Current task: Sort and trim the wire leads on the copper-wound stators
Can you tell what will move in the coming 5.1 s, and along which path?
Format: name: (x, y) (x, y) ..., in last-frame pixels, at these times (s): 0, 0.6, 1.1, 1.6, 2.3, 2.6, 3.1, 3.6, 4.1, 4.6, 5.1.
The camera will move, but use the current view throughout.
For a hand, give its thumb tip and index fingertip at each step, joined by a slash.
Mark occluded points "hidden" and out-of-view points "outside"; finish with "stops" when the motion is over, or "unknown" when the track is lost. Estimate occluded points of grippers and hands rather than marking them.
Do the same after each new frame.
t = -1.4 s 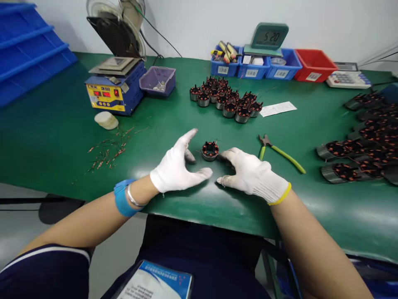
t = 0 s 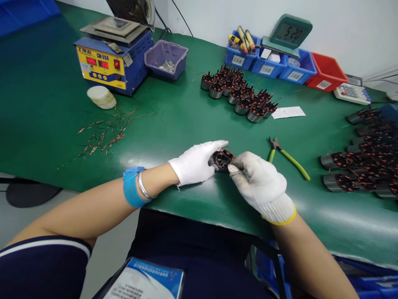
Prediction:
copper-wound stator: (222, 160) (218, 158) (219, 159) (218, 165) (218, 164) (217, 165) (220, 166) (224, 167) (222, 166) (225, 169) (222, 169)
left hand: (212, 166)/(225, 145) (226, 169)/(221, 139) (228, 171)/(221, 139) (224, 178)/(220, 134) (220, 179)/(222, 136) (216, 177)/(223, 139) (219, 154)/(217, 152) (226, 175)/(229, 147) (223, 174)/(224, 164) (220, 173)/(223, 168) (215, 174)/(223, 171)
right hand: (231, 167)/(231, 169) (235, 170)/(233, 174) (234, 157)/(230, 141) (237, 160)/(235, 141) (242, 162)/(247, 139) (225, 173)/(222, 162) (228, 173)/(227, 178) (228, 173)/(229, 179) (240, 173)/(239, 177) (232, 165)/(230, 164) (232, 176)/(229, 179)

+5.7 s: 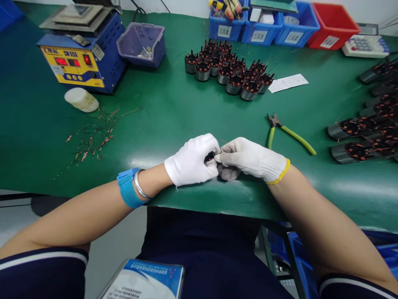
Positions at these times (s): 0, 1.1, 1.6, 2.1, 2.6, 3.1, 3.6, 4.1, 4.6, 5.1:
copper-wound stator: (211, 157) (214, 143) (222, 147) (217, 142) (212, 155) (214, 149) (215, 154) (205, 178) (202, 147) (196, 144)
left hand: (211, 162)/(216, 158) (221, 157)/(218, 138) (199, 115)/(209, 139) (221, 166)/(212, 131) (221, 150)/(219, 136) (205, 121)/(219, 136) (223, 162)/(218, 146) (222, 167)/(222, 168) (215, 159)/(206, 116) (204, 155)/(200, 136)
right hand: (211, 161)/(217, 168) (229, 149)/(227, 157) (238, 150)/(236, 160) (233, 147)/(237, 153) (221, 155)/(228, 162) (227, 154)/(231, 163) (226, 153)/(230, 161) (216, 169)/(231, 180) (230, 145)/(234, 129) (247, 142)/(243, 139)

